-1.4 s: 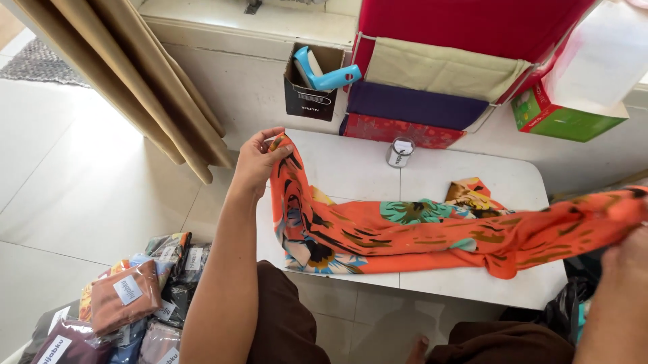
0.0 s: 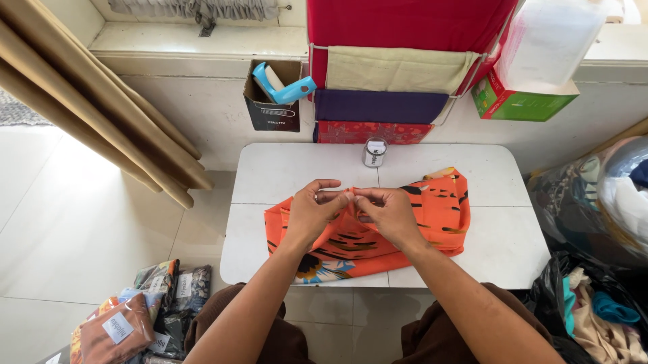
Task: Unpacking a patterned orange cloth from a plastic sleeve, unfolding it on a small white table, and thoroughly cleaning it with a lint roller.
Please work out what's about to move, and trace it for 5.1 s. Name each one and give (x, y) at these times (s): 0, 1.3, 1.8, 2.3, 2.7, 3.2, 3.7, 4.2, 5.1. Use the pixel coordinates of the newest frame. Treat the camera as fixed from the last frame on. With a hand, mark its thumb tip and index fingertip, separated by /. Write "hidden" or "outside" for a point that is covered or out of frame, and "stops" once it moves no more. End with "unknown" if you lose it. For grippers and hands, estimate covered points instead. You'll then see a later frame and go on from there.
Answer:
orange floral patterned cloth: (367, 235) (302, 243) (315, 248) (316, 255) (316, 251) (309, 249) (275, 257) (241, 236) (374, 153)
left hand: (351, 202)/(341, 186) (179, 193)/(142, 162) (156, 187)/(121, 162) (181, 256)/(147, 216) (177, 283)/(144, 239) (164, 278)/(125, 240) (70, 232)/(15, 210) outside outside
right hand: (358, 199)/(351, 192) (343, 231)/(344, 223) (330, 248)/(327, 221) (303, 316)/(313, 283) (285, 287)/(281, 276) (293, 297)/(296, 291) (320, 269)/(342, 268) (444, 210)/(463, 203) outside

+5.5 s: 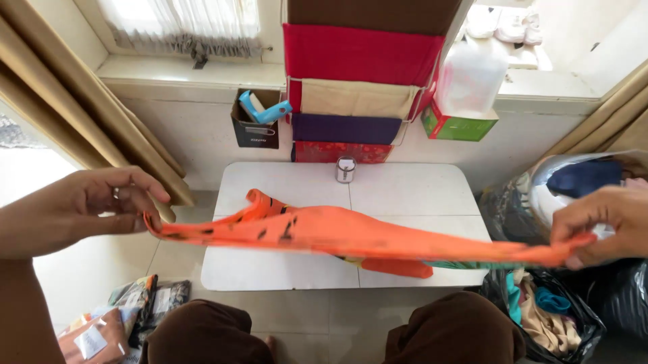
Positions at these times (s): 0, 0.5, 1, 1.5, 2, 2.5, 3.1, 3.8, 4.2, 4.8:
orange floral patterned cloth: (339, 233) (339, 174) (347, 209) (330, 247) (334, 242) (326, 236) stops
blue lint roller: (262, 109) (262, 109) (262, 109) (262, 109) (262, 109) (262, 109) (254, 89) (384, 215) (395, 193) (256, 206)
left hand: (136, 218)/(170, 194) (157, 71)/(141, 47) (130, 243)/(127, 206) (212, 238)/(215, 217) (240, 195)/(228, 180) (278, 244)/(278, 229) (254, 258)/(254, 238) (270, 302)/(280, 287) (413, 321)/(413, 318) (220, 237)/(211, 241)
right hand: (571, 254)/(566, 251) (553, 85)/(558, 69) (548, 254)/(544, 246) (459, 253)/(456, 251) (413, 199)/(419, 176) (353, 207)/(350, 190) (281, 92)/(270, 83) (401, 212)/(396, 203) (413, 197)/(410, 186) (266, 202)/(265, 194)

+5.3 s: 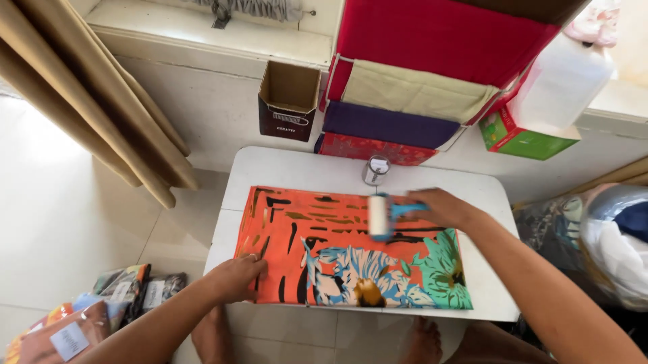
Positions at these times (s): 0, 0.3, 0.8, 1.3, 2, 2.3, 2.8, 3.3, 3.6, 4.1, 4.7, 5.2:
blue lint roller: (389, 214) (463, 234) (461, 250) (462, 274) (287, 236) (258, 235) (413, 255) (455, 271) (403, 291) (247, 293) (460, 280) (485, 300)
left hand: (254, 298)/(260, 280) (257, 288)/(257, 278) (256, 290)/(257, 276) (242, 298)/(244, 288) (243, 303)/(242, 294) (234, 292)/(231, 289) (242, 296)/(246, 289) (239, 295)/(245, 289) (238, 292)/(242, 290) (227, 258)/(236, 241) (239, 291)/(247, 278) (244, 298)/(250, 275)
right hand: (413, 219)/(405, 209) (487, 240)/(482, 230) (468, 260)/(480, 249) (488, 281)/(482, 258) (300, 240)/(300, 232) (272, 239)/(269, 227) (436, 264)/(433, 247) (482, 284)/(478, 269) (423, 298)/(417, 283) (264, 297)/(262, 284) (488, 292)/(481, 278) (498, 313)/(510, 310)

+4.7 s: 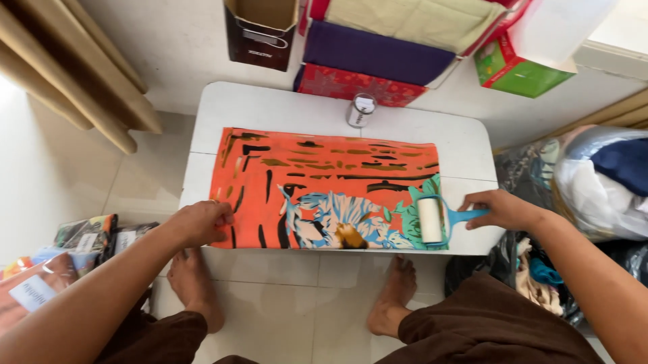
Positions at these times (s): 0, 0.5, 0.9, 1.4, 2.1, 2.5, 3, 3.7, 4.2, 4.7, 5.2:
blue lint roller: (442, 218) (466, 236) (427, 160) (459, 225) (348, 219) (220, 223) (386, 207) (316, 170) (254, 158) (444, 176) (443, 198)
left hand: (217, 237)/(225, 224) (224, 243)/(228, 220) (222, 245)/(226, 222) (226, 242)/(231, 219) (218, 213)/(220, 209) (197, 195)/(206, 195) (227, 252)/(236, 244) (235, 245)/(239, 242) (236, 249)/(238, 244) (237, 244)/(240, 241) (236, 237)/(238, 231)
right hand: (469, 229)/(463, 216) (477, 247)/(488, 244) (433, 164)/(448, 160) (471, 233)/(478, 220) (365, 225)/(356, 205) (242, 225)/(235, 208) (410, 213)/(409, 202) (335, 171)/(333, 160) (274, 159)/(266, 146) (467, 183)/(465, 172) (455, 205)/(465, 206)

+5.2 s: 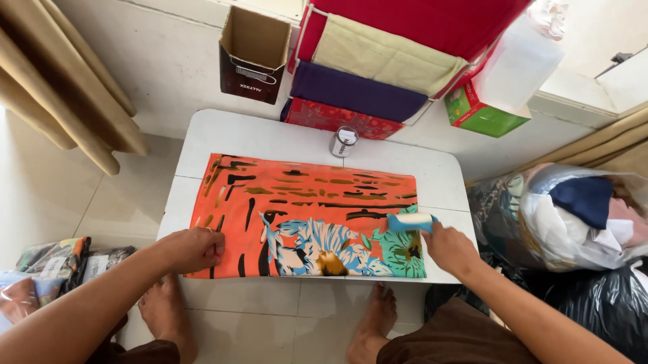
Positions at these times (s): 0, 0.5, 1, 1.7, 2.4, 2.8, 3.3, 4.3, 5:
blue lint roller: (416, 224) (403, 196) (408, 294) (368, 171) (382, 253) (268, 254) (227, 244) (206, 207) (381, 203)
left hand: (212, 262)/(215, 256) (214, 265)/(216, 258) (214, 264)/(216, 258) (212, 265)/(216, 257) (212, 257)/(212, 252) (194, 234)/(200, 230) (194, 221)/(198, 216) (207, 278)/(199, 271) (219, 258)/(225, 242)
right hand: (427, 232)/(436, 233) (408, 206)/(420, 211) (418, 289)/(430, 296) (370, 182)/(379, 189) (402, 255)/(399, 243) (291, 261)/(285, 247) (257, 244)/(250, 229) (226, 207)/(222, 195) (396, 205)/(395, 194)

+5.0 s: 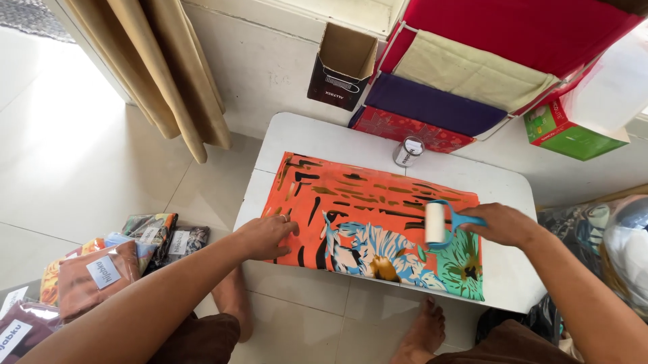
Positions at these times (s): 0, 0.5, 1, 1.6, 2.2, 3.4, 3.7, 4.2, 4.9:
blue lint roller: (446, 222) (357, 194) (277, 172) (477, 232) (468, 244) (458, 277) (355, 256) (293, 249) (473, 248)
left hand: (285, 249)/(292, 236) (282, 256)/(288, 236) (280, 260)/(290, 234) (279, 258)/(290, 235) (277, 258)/(287, 240) (275, 246)/(282, 236) (268, 222)/(272, 214) (267, 214)/(273, 205) (261, 257)/(284, 216)
right hand: (462, 226)/(461, 215) (370, 197)/(370, 187) (292, 177)/(293, 168) (496, 241)/(491, 231) (481, 250)/(489, 260) (480, 281)/(477, 268) (373, 262)/(372, 249) (312, 255)/(313, 244) (487, 258)/(509, 253)

